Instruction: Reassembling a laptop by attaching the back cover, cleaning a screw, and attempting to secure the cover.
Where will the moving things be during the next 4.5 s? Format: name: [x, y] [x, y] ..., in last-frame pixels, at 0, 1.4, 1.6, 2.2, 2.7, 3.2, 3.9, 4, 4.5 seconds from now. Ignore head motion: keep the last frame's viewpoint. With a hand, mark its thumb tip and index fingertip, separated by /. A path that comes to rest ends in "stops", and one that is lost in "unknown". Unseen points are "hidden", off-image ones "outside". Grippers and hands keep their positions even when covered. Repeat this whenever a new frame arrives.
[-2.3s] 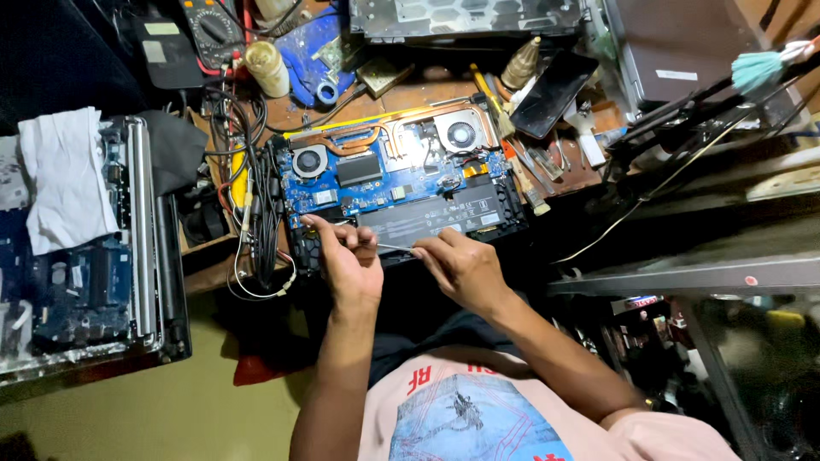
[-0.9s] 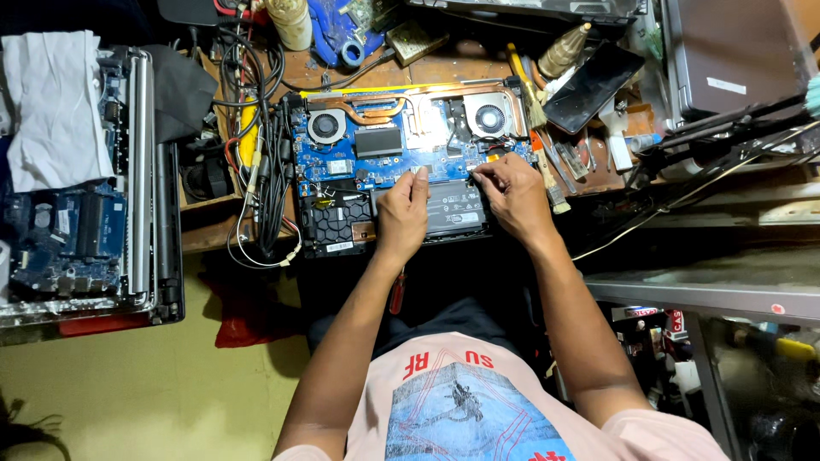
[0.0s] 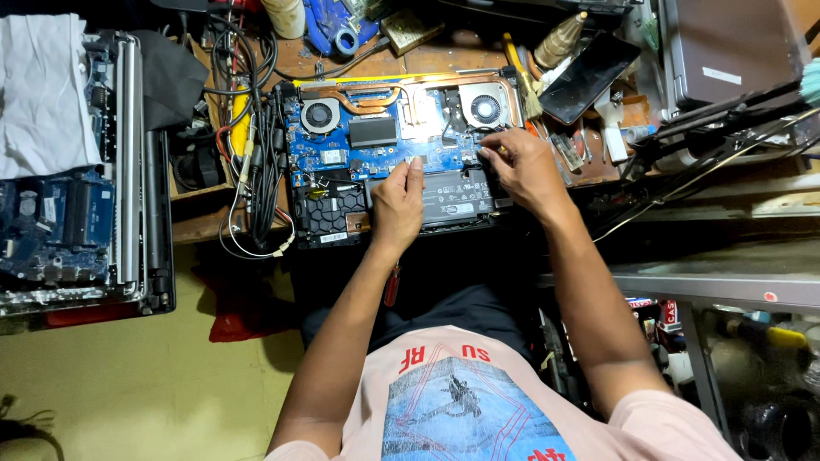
red-handled screwdriver: [393, 271] [393, 275] [393, 275] [399, 263] [401, 229] [413, 233] [384, 269] [379, 269] [370, 261]
left hand: [415, 161]/[418, 191] [417, 161]/[419, 190] [416, 160]/[420, 189] [400, 156]/[416, 190] [347, 158]/[373, 163] [351, 156]/[394, 153] [334, 191]/[361, 210] [331, 193]/[352, 208] [335, 175]/[348, 186]
right hand: [490, 152]/[483, 145] [476, 153]/[471, 157] [476, 156]/[471, 157] [465, 155]/[457, 147] [418, 249]/[404, 251] [414, 223]/[402, 242] outside outside [538, 23]/[541, 36]

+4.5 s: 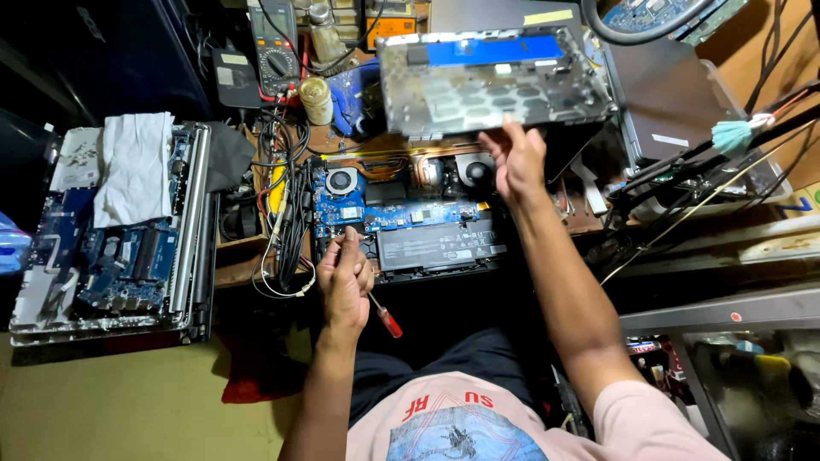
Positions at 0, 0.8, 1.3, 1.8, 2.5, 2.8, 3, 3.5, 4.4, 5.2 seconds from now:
red-handled screwdriver: [377, 305] [366, 304] [357, 305] [354, 307] [343, 331] [338, 343] [386, 321] [457, 258] [400, 317] [319, 380]
black laptop back cover with hexagon vents: [493, 79] [417, 159] [394, 174] [383, 182] [370, 214] [366, 213] [362, 215] [362, 215] [362, 215] [371, 214]
left hand: [349, 231]/[359, 241] [349, 237]/[324, 237] [324, 230]/[311, 240] [310, 237]/[305, 239] [287, 274]/[272, 266] [308, 273]/[327, 260] [330, 254]/[365, 255] [397, 233]/[391, 218] [323, 241]/[349, 274] [319, 282]/[315, 308]
right hand: [510, 115]/[515, 123] [475, 194]/[474, 178] [459, 205]/[458, 197] [447, 215]/[444, 206] [423, 241]/[423, 248] [424, 244]/[428, 267] [419, 274]/[419, 267] [463, 264]/[461, 262] [402, 304]/[401, 303] [400, 234]/[411, 236]

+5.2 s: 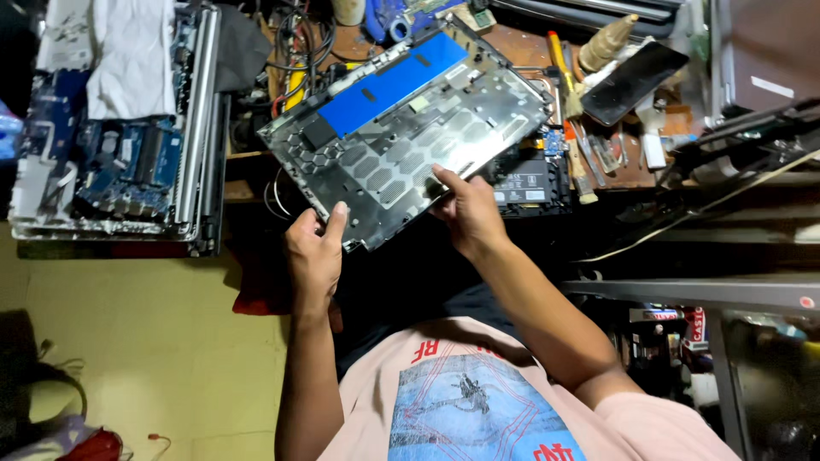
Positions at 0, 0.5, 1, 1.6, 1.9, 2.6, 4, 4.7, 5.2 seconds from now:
red-handled screwdriver: [333, 305] [343, 285] [354, 263] hidden hidden [390, 282] hidden hidden hidden
black laptop back cover with hexagon vents: [404, 134] [438, 110] [505, 73] [437, 73] [477, 90] [508, 85] [460, 129] [451, 132] [451, 137]
left hand: [339, 205]/[333, 233] [369, 209]/[361, 242] [368, 190]/[357, 191] [345, 148]/[335, 163] [303, 176]/[348, 157] [376, 182]/[387, 187] [331, 193]/[334, 187] [334, 199]/[328, 191] [335, 201]/[330, 192]
right hand: [433, 162]/[442, 167] [456, 151]/[477, 143] [555, 121]/[565, 115] [488, 62]/[488, 48] [685, 57]/[558, 6] [557, 110]/[547, 101] [548, 183]/[544, 174] [541, 178]/[535, 171] [557, 180]/[556, 177]

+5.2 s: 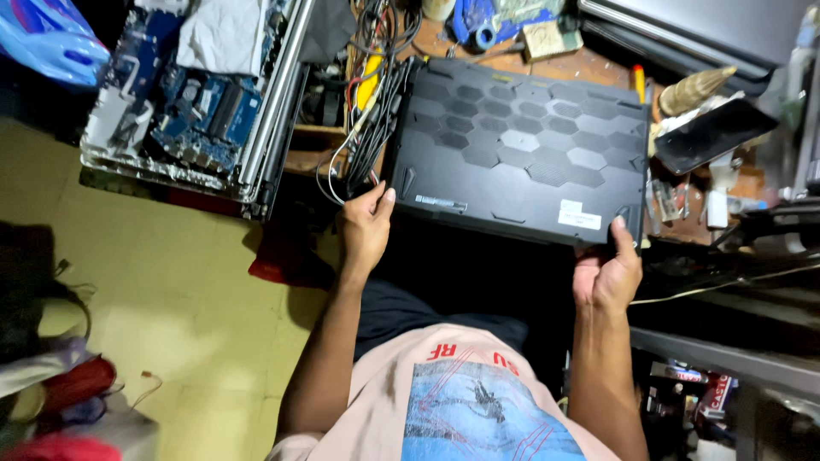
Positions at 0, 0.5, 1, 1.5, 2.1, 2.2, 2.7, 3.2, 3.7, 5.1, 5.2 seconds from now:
left hand: [390, 191]/[385, 180] [394, 194]/[389, 181] [399, 197]/[391, 178] [395, 198]/[387, 177] [397, 197]/[387, 179] [415, 195]/[393, 171] [474, 129]/[437, 106] [465, 127]/[440, 107] [460, 122]/[440, 104] [451, 140]/[441, 133] [451, 129]/[438, 119]
right hand: [619, 217]/[617, 214] [624, 242]/[633, 230] [626, 244]/[636, 233] [619, 230]/[595, 237] [593, 225]/[573, 242] [603, 231]/[543, 256] [537, 134]/[562, 97] [516, 134]/[550, 101] [484, 100]/[489, 73] [399, 130]/[416, 110] [405, 140]/[409, 109]

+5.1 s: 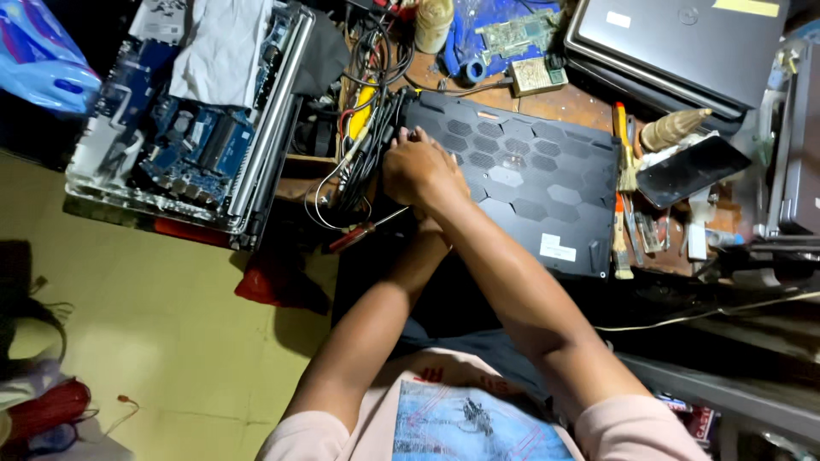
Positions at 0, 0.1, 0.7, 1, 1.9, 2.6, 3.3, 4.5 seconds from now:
red-handled screwdriver: [382, 222] [381, 216] [380, 218] [383, 216] [432, 270] [368, 292] [357, 301] hidden
left hand: [442, 164]/[431, 157] [441, 154]/[429, 144] [454, 157]/[435, 137] [457, 156]/[436, 137] [525, 261]/[520, 228] [442, 238]/[414, 206] [377, 208]/[382, 230] [410, 167]/[393, 150]
right hand: [390, 158]/[408, 136] [397, 167]/[401, 136] [595, 217]/[603, 197] [599, 217]/[594, 198] [605, 263]/[581, 265] [500, 248]/[484, 253] [415, 218]/[415, 190] [409, 98]/[412, 74]

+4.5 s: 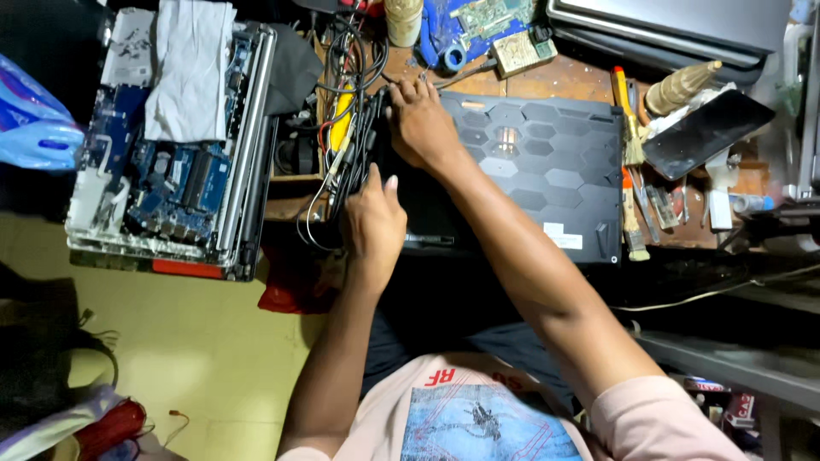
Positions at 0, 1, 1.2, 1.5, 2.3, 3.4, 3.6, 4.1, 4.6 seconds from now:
red-handled screwdriver: hidden [344, 233] [348, 228] [347, 234] hidden hidden [495, 295] [604, 280] [617, 280]
left hand: [393, 181]/[375, 165] [399, 147]/[376, 133] [399, 147]/[375, 131] [399, 148]/[376, 133] [398, 149]/[375, 134] [437, 150]/[423, 152] [527, 186]/[548, 221] [527, 234]/[557, 231] [529, 259]/[547, 250]
right hand: [386, 108]/[387, 82] [411, 108]/[405, 84] [469, 110]/[479, 80] [490, 105]/[490, 100] [604, 146]/[612, 122] [535, 261]/[542, 240] [492, 293]/[502, 289] [592, 275]/[572, 270] [607, 272]/[589, 264]

